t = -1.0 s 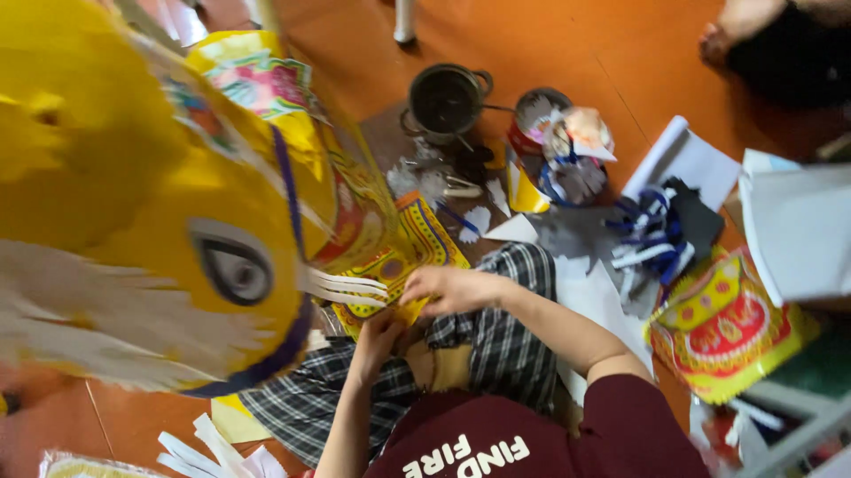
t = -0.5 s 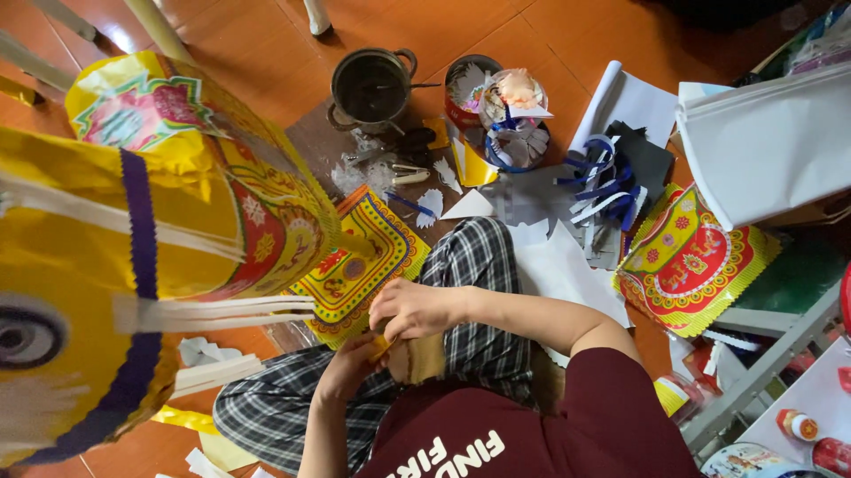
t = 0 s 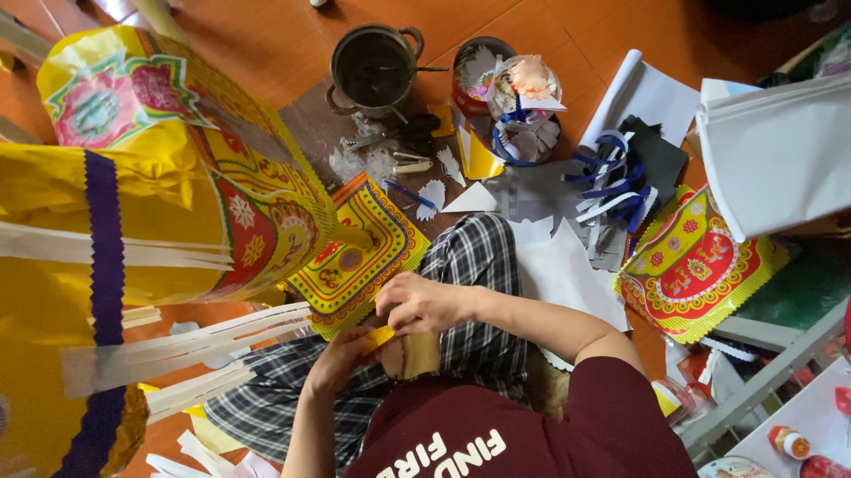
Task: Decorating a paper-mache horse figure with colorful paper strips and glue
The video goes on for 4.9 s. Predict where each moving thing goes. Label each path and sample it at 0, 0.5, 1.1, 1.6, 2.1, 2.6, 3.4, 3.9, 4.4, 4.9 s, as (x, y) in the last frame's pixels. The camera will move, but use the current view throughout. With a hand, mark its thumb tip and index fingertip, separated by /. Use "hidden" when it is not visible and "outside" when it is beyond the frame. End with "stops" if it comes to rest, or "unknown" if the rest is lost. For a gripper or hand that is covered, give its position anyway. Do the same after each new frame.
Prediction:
short yellow paper strip: (379, 337) (363, 331) (370, 316) (379, 319) (382, 303) hidden hidden hidden (374, 300) (390, 283)
left hand: (372, 342)/(381, 343) (355, 342)/(367, 345) (361, 328)/(374, 330) (371, 327)/(386, 334) (368, 318)/(379, 323) (351, 330)/(347, 324) (351, 328)/(349, 357) (377, 316)/(354, 317) (372, 328)/(390, 305) (394, 317)/(405, 296)
right hand: (399, 334)/(400, 328) (404, 130)/(396, 98) (520, 83)/(512, 88) (521, 96)/(515, 81) (514, 103)/(515, 96) (365, 304)/(349, 239) (386, 239)/(376, 244) (364, 284)/(350, 255) (384, 272)/(360, 239) (419, 113)/(421, 112)

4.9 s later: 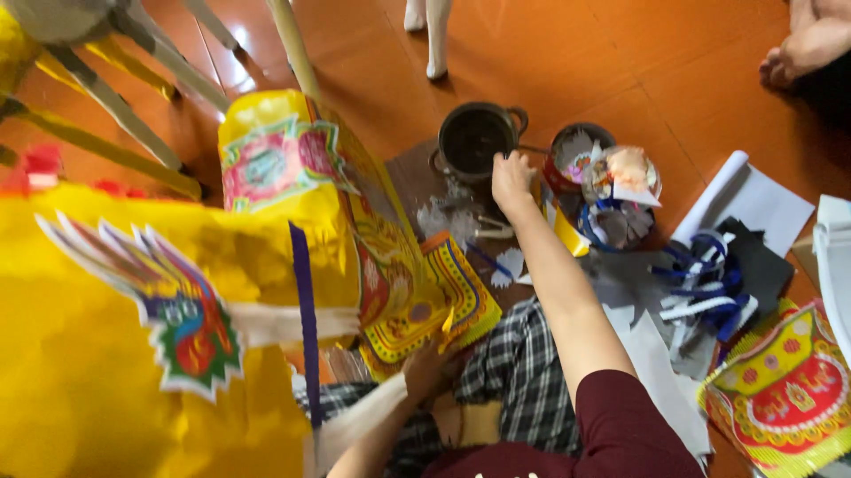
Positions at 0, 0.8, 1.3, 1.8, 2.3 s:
short yellow paper strip: (447, 323) (432, 335) (419, 351) (386, 360) (391, 366)
thin dark glue stick: hidden (481, 181) (504, 218) (463, 350) (468, 351)
left hand: (446, 357)/(461, 338) (440, 361)/(440, 336) (428, 363)/(432, 369) (393, 371)/(401, 373) (383, 377)/(397, 379)
right hand: (500, 165)/(502, 163) (494, 188)/(483, 180) (529, 249)/(519, 238) (503, 368)/(490, 359) (509, 368)/(495, 361)

